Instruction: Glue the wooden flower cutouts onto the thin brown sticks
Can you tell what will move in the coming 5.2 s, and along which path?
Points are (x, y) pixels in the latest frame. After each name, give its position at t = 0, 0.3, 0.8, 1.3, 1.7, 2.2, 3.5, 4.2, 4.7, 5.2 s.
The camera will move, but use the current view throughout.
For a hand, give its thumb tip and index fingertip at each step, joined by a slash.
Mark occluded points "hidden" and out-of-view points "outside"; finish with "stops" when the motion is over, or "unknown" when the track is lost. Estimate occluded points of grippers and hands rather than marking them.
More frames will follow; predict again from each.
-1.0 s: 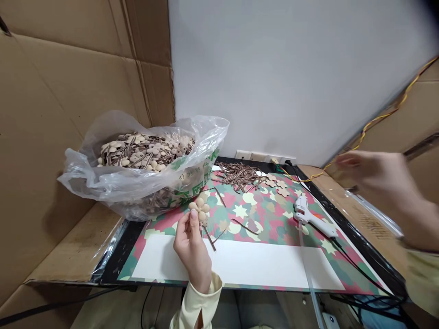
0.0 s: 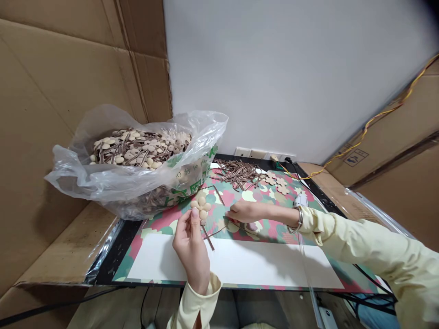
wooden flower cutout: (201, 207) (201, 207) (201, 208) (214, 203) (261, 183) (269, 202) (262, 196) (266, 201) stops
thin bent brown stick: (226, 226) (224, 230) (222, 232) (274, 198) (318, 197) (310, 203) (308, 208) (293, 207) (292, 208) (296, 209)
left hand: (196, 212)/(196, 210) (196, 212)/(197, 210) (196, 212)/(197, 210) (211, 206)/(210, 203) (262, 179)/(257, 183) (269, 196)/(266, 201) (263, 191)/(261, 196) (270, 196)/(264, 200) stops
right hand: (227, 214)/(240, 223) (223, 223)/(241, 228) (234, 226)/(230, 228) (273, 198)/(266, 203) (293, 200)/(285, 198) (283, 201)/(276, 201) (281, 205)/(284, 211) (271, 203)/(269, 204) (271, 203)/(269, 207) (273, 199)/(276, 192)

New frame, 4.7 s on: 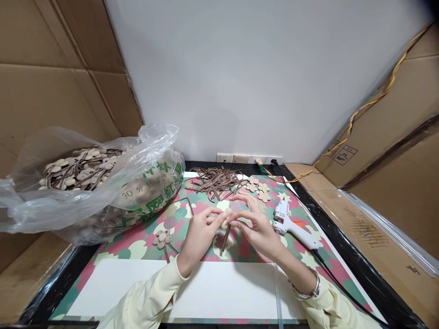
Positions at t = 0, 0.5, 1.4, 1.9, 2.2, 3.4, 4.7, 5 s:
wooden flower cutout: (226, 220) (227, 218) (226, 218) (226, 226) (228, 231) (229, 234) (227, 225) (227, 225)
thin bent brown stick: (226, 237) (229, 239) (235, 242) (236, 241) (239, 246) (238, 249) (233, 238) (232, 238)
left hand: (229, 213)/(227, 217) (229, 215)/(227, 217) (231, 215)/(229, 216) (231, 217)/(231, 225) (231, 220)/(230, 233) (235, 225)/(232, 239) (229, 218)/(232, 223) (229, 218)/(232, 221)
right hand: (231, 221)/(227, 226) (233, 217)/(235, 208) (229, 229)/(227, 222) (232, 230)/(231, 230) (235, 236)/(231, 230) (233, 235)/(231, 244) (235, 244)/(233, 244) (233, 233)/(233, 243)

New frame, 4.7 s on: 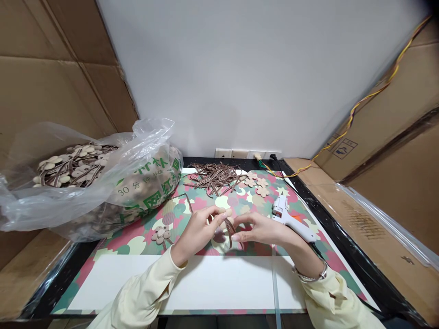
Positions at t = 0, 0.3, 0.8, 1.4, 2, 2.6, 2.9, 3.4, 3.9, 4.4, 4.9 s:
wooden flower cutout: (225, 220) (225, 220) (226, 220) (226, 206) (223, 205) (225, 213) (212, 199) outside hidden hidden hidden
thin bent brown stick: (230, 233) (230, 232) (229, 233) (229, 222) (225, 225) (229, 236) (218, 219) (43, 144) hidden hidden hidden
left hand: (226, 213)/(230, 218) (226, 213)/(230, 216) (227, 215)/(230, 221) (226, 209)/(226, 208) (220, 204)/(221, 219) (225, 211)/(225, 221) (214, 200)/(216, 208) outside unknown
right hand: (232, 238)/(231, 238) (230, 228)/(231, 237) (228, 231)/(233, 238) (232, 211)/(233, 216) (230, 211)/(228, 219) (227, 227)/(231, 235) (229, 235)/(228, 241) (232, 227)/(235, 234) (234, 220)/(233, 215) (249, 212)/(233, 200) (250, 208)/(235, 199)

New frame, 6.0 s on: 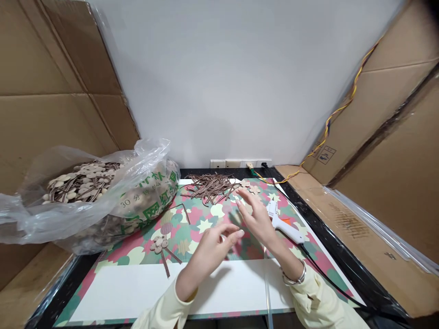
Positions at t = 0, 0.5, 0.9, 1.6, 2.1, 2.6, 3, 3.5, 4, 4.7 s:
left hand: (242, 231)/(243, 234) (269, 251)/(261, 259) (249, 227)/(247, 242) (211, 214)/(225, 221) (207, 214)/(222, 211) (209, 218)/(225, 222) (203, 218)/(211, 218) (208, 222)/(208, 227) (206, 221)/(205, 239) (228, 242)/(220, 274)
right hand: (240, 203)/(235, 191) (249, 201)/(241, 190) (249, 200)/(240, 191) (222, 225)/(218, 219) (224, 221)/(221, 223) (245, 204)/(244, 212) (289, 186)/(291, 185) (298, 192)/(296, 193) (337, 169)/(335, 168) (236, 193)/(230, 196)

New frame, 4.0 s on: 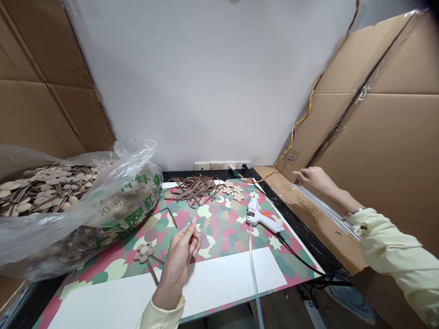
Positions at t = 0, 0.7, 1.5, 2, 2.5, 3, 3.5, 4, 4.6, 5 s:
thin bent brown stick: hidden hidden (207, 227) (209, 240) (212, 244) (215, 242) (216, 243) (216, 240) (219, 234) (219, 256)
thin brown stick: hidden hidden (197, 239) (199, 229) (199, 229) (199, 229) (199, 229) (199, 229) (199, 223) (185, 224)
left hand: (197, 221)/(197, 239) (220, 238)/(214, 269) (184, 222)/(195, 215) (206, 229)/(213, 227) (212, 232)/(223, 235) (219, 233)/(226, 240) (223, 237)/(225, 253) (223, 241)/(224, 256) (214, 249)/(216, 229) (176, 232)/(184, 218)
right hand: (302, 168)/(300, 168) (222, 194)/(216, 196) (209, 208)/(206, 210) (220, 243)/(205, 247) (204, 233)/(205, 238) (209, 221)/(213, 227) (213, 223)/(213, 230) (215, 222)/(217, 228) (222, 221)/(228, 224) (218, 242)/(221, 245)

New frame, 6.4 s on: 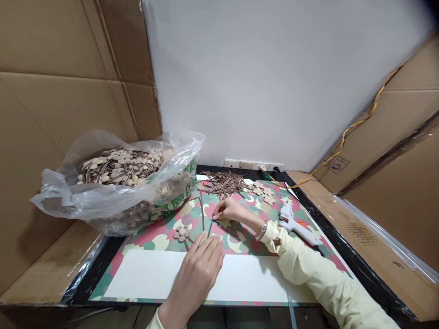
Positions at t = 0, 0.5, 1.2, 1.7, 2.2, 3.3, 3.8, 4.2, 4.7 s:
wooden flower cutout: hidden (234, 206) (259, 216) (251, 239) (246, 233) (250, 233) stops
white hot glue gun: (294, 225) (294, 225) (294, 225) (293, 221) (323, 208) (296, 261) (292, 261) stops
left hand: (219, 255)/(226, 246) (226, 257)/(224, 274) (240, 244)/(239, 251) (250, 236)/(250, 239) (246, 231)/(247, 240) (248, 233)/(250, 244) stops
right hand: (214, 219)/(216, 219) (235, 198)/(231, 201) (263, 223)/(259, 210) (306, 231)/(300, 222) (322, 215)/(319, 211) (291, 272)/(288, 282) (288, 272)/(288, 285) (288, 271)/(290, 283) (288, 273)/(291, 287)

